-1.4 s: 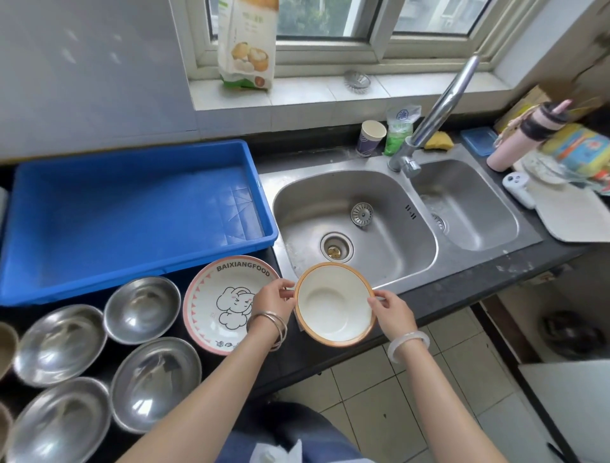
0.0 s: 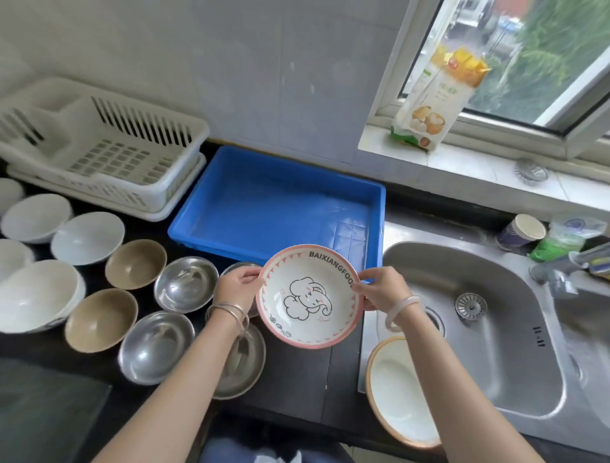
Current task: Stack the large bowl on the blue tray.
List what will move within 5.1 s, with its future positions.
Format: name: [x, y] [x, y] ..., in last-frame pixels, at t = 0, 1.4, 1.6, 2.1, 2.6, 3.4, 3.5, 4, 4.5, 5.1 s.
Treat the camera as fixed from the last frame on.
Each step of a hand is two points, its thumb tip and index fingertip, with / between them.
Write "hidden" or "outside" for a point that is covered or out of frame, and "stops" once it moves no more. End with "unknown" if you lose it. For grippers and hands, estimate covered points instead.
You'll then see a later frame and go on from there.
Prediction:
large pink-rimmed elephant bowl: [310, 296] [244, 202] [241, 191] [240, 179] [241, 195] stops
large orange-rimmed bowl: [405, 393] [405, 393] [405, 393] [405, 393] [405, 393] [408, 388] [408, 389] [395, 352] [311, 236] [246, 170]
left hand: [268, 278]/[266, 271] [216, 212]/[222, 208] [216, 205]/[223, 206] [219, 197]/[225, 196] [227, 205]/[233, 198] [383, 356]/[381, 341] [381, 364]/[386, 347] [363, 323]/[367, 316] [273, 227]/[276, 224] [215, 174]/[218, 167]
right hand: [356, 287]/[350, 284] [275, 217]/[279, 211] [270, 208]/[277, 204] [268, 198]/[275, 195] [276, 200]/[277, 200] [440, 379]/[443, 363] [443, 393]/[447, 374] [437, 360]/[434, 349] [348, 239]/[348, 232] [278, 172]/[272, 170]

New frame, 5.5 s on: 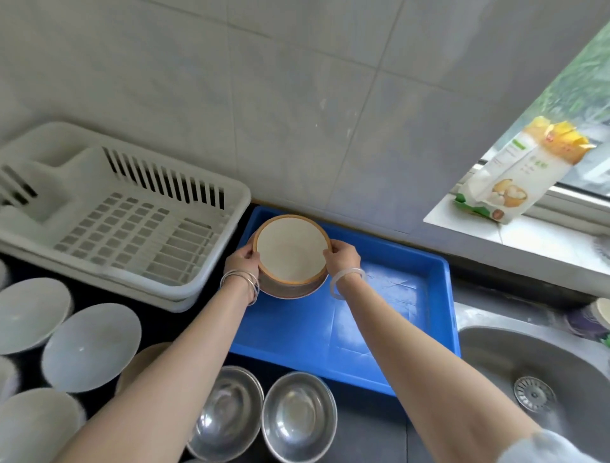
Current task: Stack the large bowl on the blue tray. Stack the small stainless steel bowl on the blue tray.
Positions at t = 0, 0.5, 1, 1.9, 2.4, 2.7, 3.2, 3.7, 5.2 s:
small stainless steel bowl: [299, 416] [299, 416] [299, 416] [305, 417] [352, 437] [354, 445] outside outside [366, 282]
small stainless steel bowl: outside outside outside outside outside outside outside outside [361, 307]
left hand: [256, 255]/[258, 244] [255, 258]/[254, 246] [269, 302]/[263, 292] outside [287, 462]/[295, 454] [298, 441]/[301, 433] [300, 449]/[298, 432] outside/[299, 440] [342, 287]/[351, 286]
right hand: [329, 252]/[318, 246] [326, 251]/[322, 248] [341, 266]/[335, 259] [338, 430]/[329, 416] [386, 450]/[373, 445] [390, 449]/[378, 434] [371, 461]/[364, 454] [359, 457]/[357, 437] [388, 287]/[382, 280]

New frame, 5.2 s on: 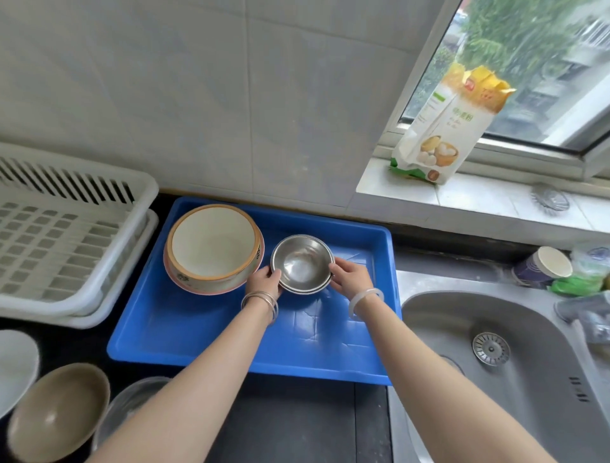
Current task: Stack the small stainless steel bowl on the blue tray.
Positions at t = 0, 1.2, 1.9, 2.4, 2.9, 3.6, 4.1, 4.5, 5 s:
small stainless steel bowl: [301, 291] [301, 277] stops
small stainless steel bowl: [129, 406] [129, 406] [152, 417] [202, 417] [239, 407] outside [224, 426] [293, 315] [302, 267]
small stainless steel bowl: hidden hidden outside outside [170, 462] [206, 430] [217, 380] [289, 279] [301, 241]
left hand: [279, 273]/[286, 271] [262, 297]/[263, 294] outside outside [117, 461]/[130, 438] [163, 437]/[166, 411] [172, 379]/[178, 365] [254, 279]/[256, 269] [270, 247]/[275, 236]
right hand: [329, 266]/[325, 259] [326, 286]/[314, 285] [181, 424]/[187, 407] [233, 421]/[232, 403] [245, 421]/[243, 403] [240, 414]/[237, 408] [260, 371]/[248, 377] [323, 280]/[318, 279] [331, 245]/[325, 241]

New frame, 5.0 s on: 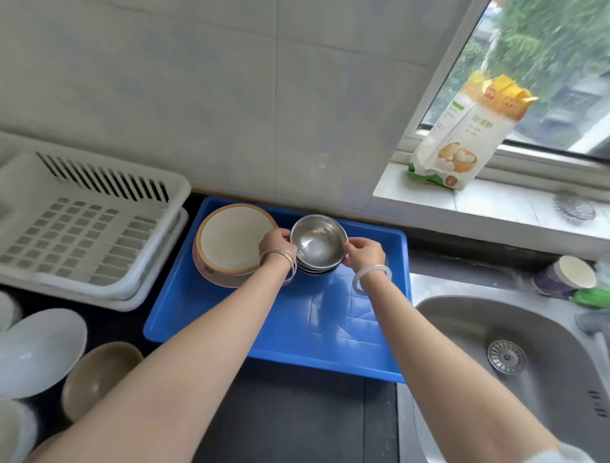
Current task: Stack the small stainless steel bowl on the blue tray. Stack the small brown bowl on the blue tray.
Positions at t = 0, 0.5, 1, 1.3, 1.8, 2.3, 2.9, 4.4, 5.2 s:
small brown bowl: [99, 376] [99, 376] [99, 376] [99, 376] [104, 382] [100, 407] [119, 453] [368, 275] [369, 255]
small brown bowl: [46, 447] [46, 447] [46, 447] [46, 447] outside [126, 448] outside [365, 298] [368, 278]
left hand: [289, 246]/[293, 236] [299, 252]/[289, 235] [288, 272]/[284, 261] [198, 357]/[198, 335] outside outside outside/[90, 462] [351, 289]/[357, 282] [357, 273]/[367, 270]
right hand: [347, 246]/[341, 243] [343, 248]/[341, 241] [348, 257]/[344, 254] [256, 321]/[247, 328] [138, 380]/[149, 359] [139, 387]/[137, 380] [151, 424]/[157, 402] [379, 300]/[379, 290] [379, 276]/[383, 266]

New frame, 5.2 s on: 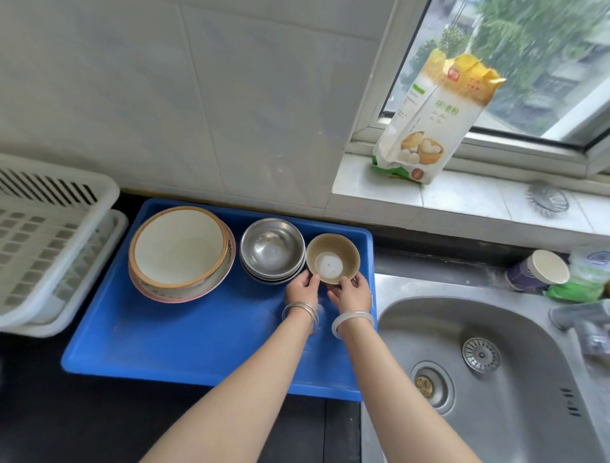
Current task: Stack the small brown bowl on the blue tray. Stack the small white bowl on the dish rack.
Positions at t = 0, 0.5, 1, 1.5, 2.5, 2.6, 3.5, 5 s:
white bowl with dark markings: outside outside outside outside outside outside outside [0, 233]
left hand: [318, 278]/[328, 275] [263, 315]/[265, 300] outside outside outside outside outside outside
right hand: [342, 280]/[347, 268] [319, 309]/[313, 300] [85, 395]/[71, 401] outside outside outside outside outside/[9, 203]

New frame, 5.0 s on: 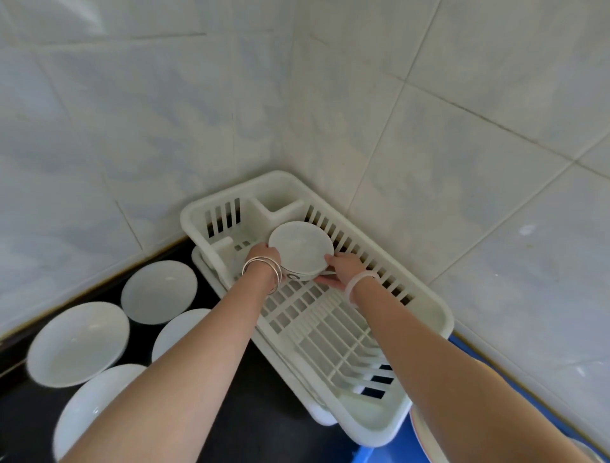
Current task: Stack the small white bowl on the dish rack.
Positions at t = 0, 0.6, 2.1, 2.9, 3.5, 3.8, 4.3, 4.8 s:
small white bowl: [177, 331] [177, 331] [181, 347] [111, 415] [142, 388] [246, 310] [363, 303] [364, 310]
small white bowl: [93, 404] [93, 404] [117, 415] [124, 456] [142, 446] [243, 361] [358, 337] [358, 341]
left hand: [270, 254]/[275, 248] [269, 251]/[280, 247] outside/[72, 420] [76, 441]/[76, 417] [97, 421]/[95, 391] [204, 332]/[206, 300] [339, 312]/[342, 295] [339, 322]/[341, 303]
right hand: [323, 259]/[322, 258] [329, 252]/[328, 251] [214, 366]/[202, 367] [154, 401]/[154, 401] [177, 378]/[179, 356] [284, 278]/[276, 295] [389, 264]/[384, 297] [388, 273]/[385, 292]

